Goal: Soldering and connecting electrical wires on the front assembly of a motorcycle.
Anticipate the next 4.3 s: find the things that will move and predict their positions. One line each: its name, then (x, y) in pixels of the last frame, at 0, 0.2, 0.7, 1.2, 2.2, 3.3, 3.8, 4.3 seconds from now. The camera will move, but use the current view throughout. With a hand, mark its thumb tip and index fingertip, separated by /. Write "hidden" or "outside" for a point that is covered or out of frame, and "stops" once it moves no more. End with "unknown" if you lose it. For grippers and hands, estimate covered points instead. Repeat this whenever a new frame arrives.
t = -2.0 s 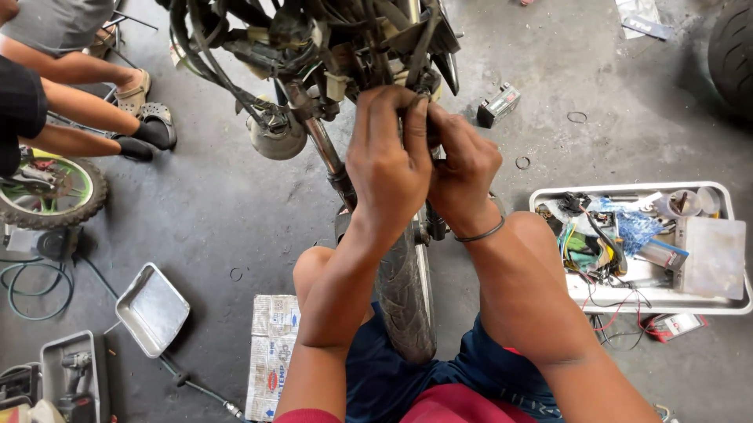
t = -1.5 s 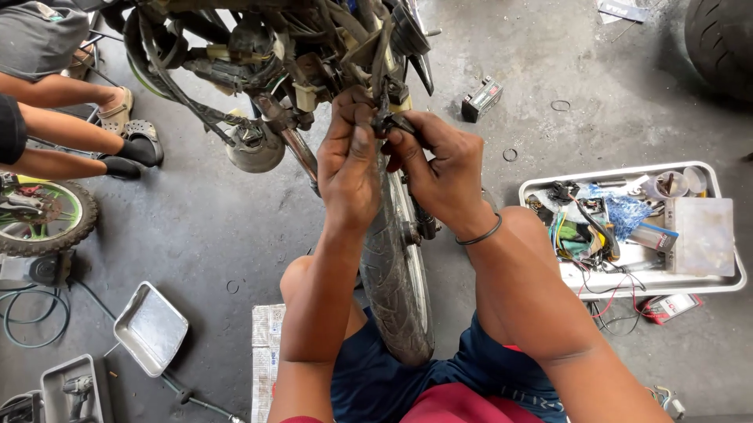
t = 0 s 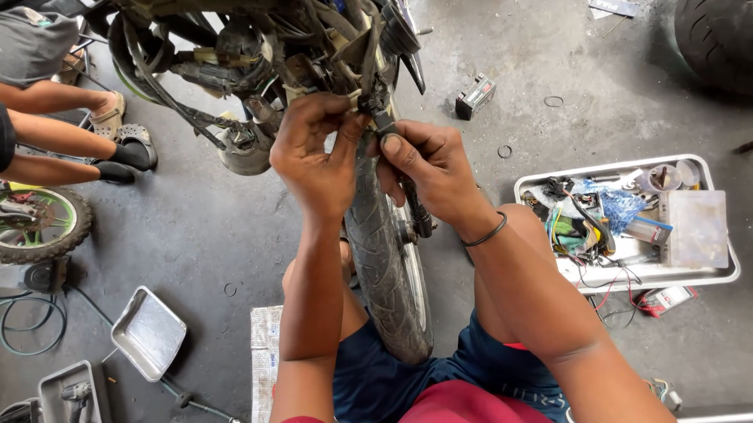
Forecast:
left hand: (355, 111)/(344, 107) (353, 125)/(345, 123) (360, 121)/(372, 118) (373, 130)/(374, 116) (377, 140)/(357, 104) (365, 121)/(385, 127) (371, 119)/(367, 123) (375, 140)/(385, 128)
right hand: (389, 142)/(374, 162) (385, 143)/(372, 156) (393, 126)/(374, 125) (380, 122)/(381, 114) (416, 123)/(428, 115) (409, 115)/(394, 100) (409, 109)/(393, 108) (412, 96)/(391, 109)

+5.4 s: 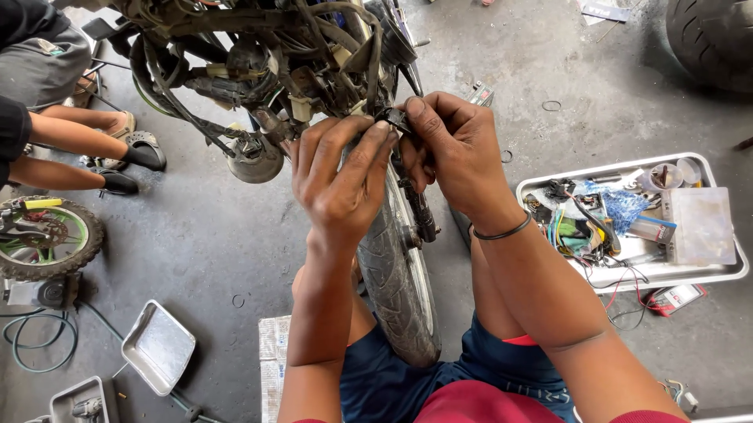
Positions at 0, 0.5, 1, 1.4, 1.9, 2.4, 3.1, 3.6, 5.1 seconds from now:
left hand: (392, 133)/(389, 125) (375, 123)/(371, 118) (368, 110)/(361, 107) (349, 104)/(349, 104) (372, 105)/(359, 93) (372, 98)/(364, 98) (366, 101)/(365, 102) (363, 101)/(361, 103) (333, 112)/(322, 97)
right hand: (413, 104)/(397, 124) (395, 123)/(388, 123) (395, 129)/(396, 119) (397, 131)/(401, 116) (394, 128)/(405, 112) (398, 118)/(400, 115) (396, 125)/(407, 108) (393, 121)/(402, 116) (410, 126)/(412, 112)

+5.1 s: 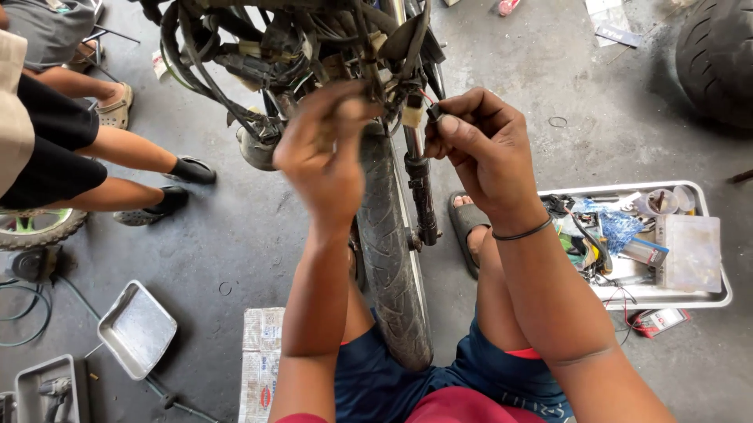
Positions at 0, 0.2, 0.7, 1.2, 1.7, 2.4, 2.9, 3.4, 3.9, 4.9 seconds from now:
black connector with red wires: (435, 113) (440, 110) (457, 92) (453, 103) (456, 97) (456, 98) (457, 86) stops
black sleeved cable with taped end: (404, 80) (404, 80) (404, 80) (418, 78) (413, 124) (402, 166) (387, 174) (393, 171) (388, 173) (384, 147)
left hand: (367, 103)/(358, 86) (391, 127)/(371, 113) (371, 123)/(354, 109) (426, 101)/(404, 67) (399, 139)/(393, 119) (409, 176)/(394, 165) (394, 178)/(381, 172) (390, 172)/(391, 174) (397, 188)/(378, 180) (375, 168)/(375, 144)
right hand: (440, 126)/(443, 112) (448, 119)/(446, 106) (476, 97)/(472, 92) (467, 103)/(466, 94) (466, 98)/(466, 89) (462, 119)/(454, 96) (397, 157)/(399, 156) (398, 158)/(408, 171) (410, 136)/(410, 144) (396, 135)/(394, 149)

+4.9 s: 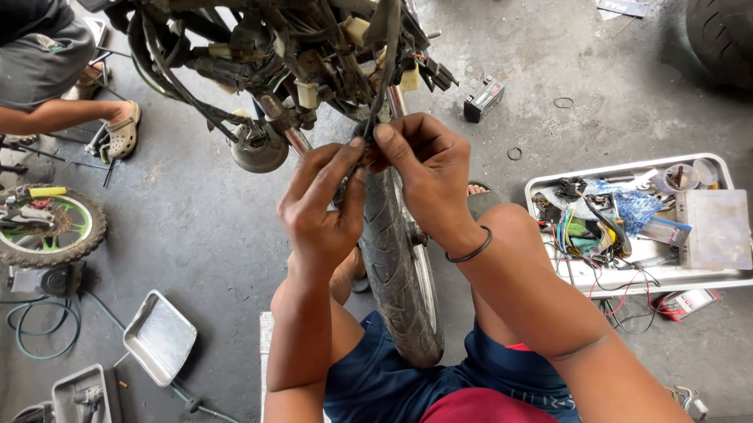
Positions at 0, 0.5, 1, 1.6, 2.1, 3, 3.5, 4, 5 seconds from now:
black sleeved cable with taped end: (367, 141) (373, 149) (395, 150) (389, 101) stops
cable with white connector: hidden hidden hidden (228, 181) (244, 172) (245, 177) (259, 170) (252, 170) (252, 168)
left hand: (359, 163)/(355, 138) (370, 168)/(372, 161) (325, 165)/(313, 161) (219, 152)/(231, 137) (217, 162)/(240, 146) (227, 170)/(222, 171) (216, 163)/(203, 153) (223, 169)/(221, 161) (230, 157)/(231, 155)
right hand: (377, 128)/(378, 143) (394, 124)/(389, 128) (397, 116)/(397, 131) (323, 177)/(331, 176) (233, 179)/(243, 167) (236, 184)/(236, 164) (266, 168)/(252, 182) (256, 169)/(252, 175) (252, 176)/(266, 182)

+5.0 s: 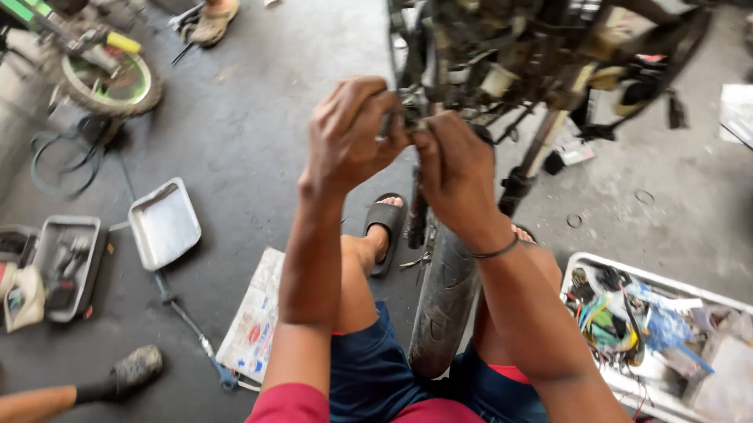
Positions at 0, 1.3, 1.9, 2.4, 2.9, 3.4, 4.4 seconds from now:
cable with white connector: (414, 129) hidden (406, 132) (408, 136) (438, 136) (443, 131) (416, 113)
left hand: (395, 108)/(394, 107) (406, 109)/(406, 92) (386, 107)/(394, 102) (374, 90)/(386, 90) (372, 81)/(399, 86) (419, 109)/(428, 101) (419, 114)/(426, 122)
right hand: (422, 139)/(420, 149) (417, 121)/(420, 118) (413, 130)/(410, 151) (418, 137)/(399, 142) (444, 128)/(417, 148) (459, 126)/(444, 157) (407, 138)/(408, 145)

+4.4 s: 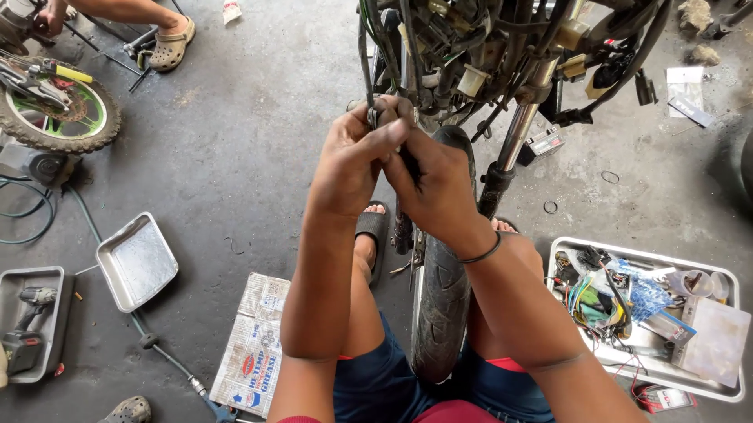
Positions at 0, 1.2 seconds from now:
cable with white connector: (388, 122) (384, 140)
left hand: (392, 123)/(400, 130) (350, 104)/(355, 92)

